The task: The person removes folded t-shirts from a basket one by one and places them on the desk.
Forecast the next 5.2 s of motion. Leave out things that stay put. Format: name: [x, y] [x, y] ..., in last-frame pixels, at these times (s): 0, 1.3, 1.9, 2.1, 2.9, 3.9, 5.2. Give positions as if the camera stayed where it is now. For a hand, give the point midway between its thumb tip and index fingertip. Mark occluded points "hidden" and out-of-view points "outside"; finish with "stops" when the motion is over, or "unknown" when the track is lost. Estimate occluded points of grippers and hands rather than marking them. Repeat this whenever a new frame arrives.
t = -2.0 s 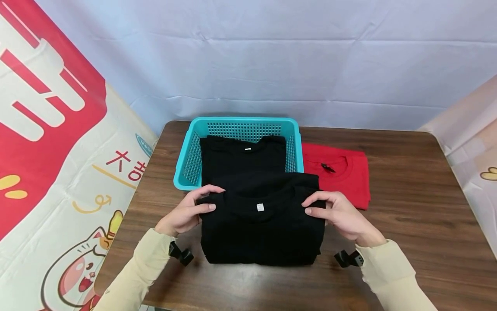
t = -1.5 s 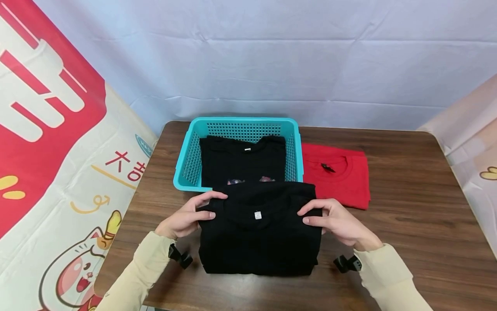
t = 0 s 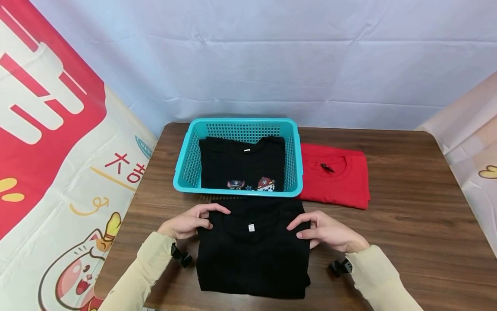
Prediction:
left hand: [227, 221] [224, 213] [223, 212] [223, 212] [215, 209] [213, 168] [220, 167]
right hand: [298, 232] [292, 228] [292, 228] [292, 228] [299, 221] [282, 169] [273, 170]

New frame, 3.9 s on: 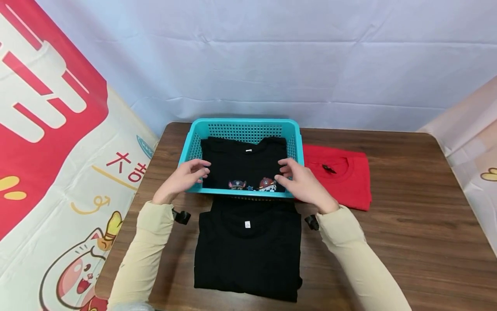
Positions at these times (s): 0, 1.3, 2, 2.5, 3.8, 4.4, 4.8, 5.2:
left hand: [215, 168] [222, 167] [220, 169] [218, 165] [224, 173] [220, 172] [223, 170] [222, 169]
right hand: [284, 169] [274, 171] [272, 166] [271, 163] [269, 172] stops

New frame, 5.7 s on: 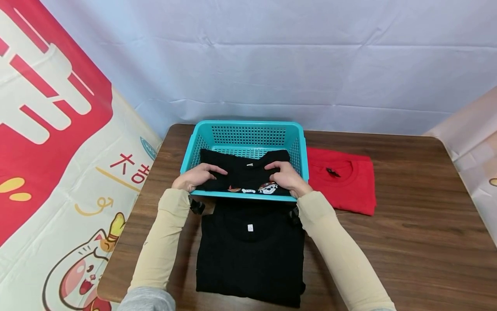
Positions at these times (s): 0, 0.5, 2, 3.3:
black folded t-shirt with cartoon dog print: [245, 175] [245, 173] [246, 170] [247, 164]
left hand: [225, 175] [221, 171] [222, 161] [222, 155]
right hand: [274, 172] [275, 172] [276, 163] [278, 158]

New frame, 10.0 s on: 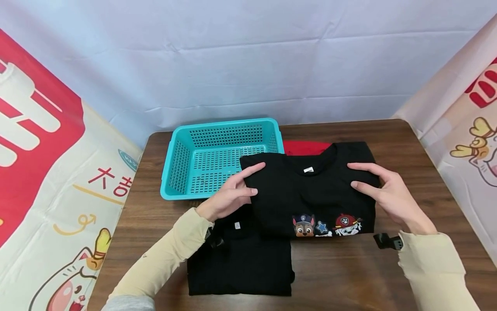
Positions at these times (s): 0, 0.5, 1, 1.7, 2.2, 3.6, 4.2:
black folded t-shirt with cartoon dog print: [311, 194] [321, 198] [332, 206] [349, 223] [353, 232] [360, 247] [363, 246]
left hand: [266, 177] [273, 180] [285, 192] [302, 209] [309, 218] [318, 225] [318, 222]
right hand: [356, 174] [368, 179] [378, 189] [392, 207] [395, 215] [396, 226] [398, 228]

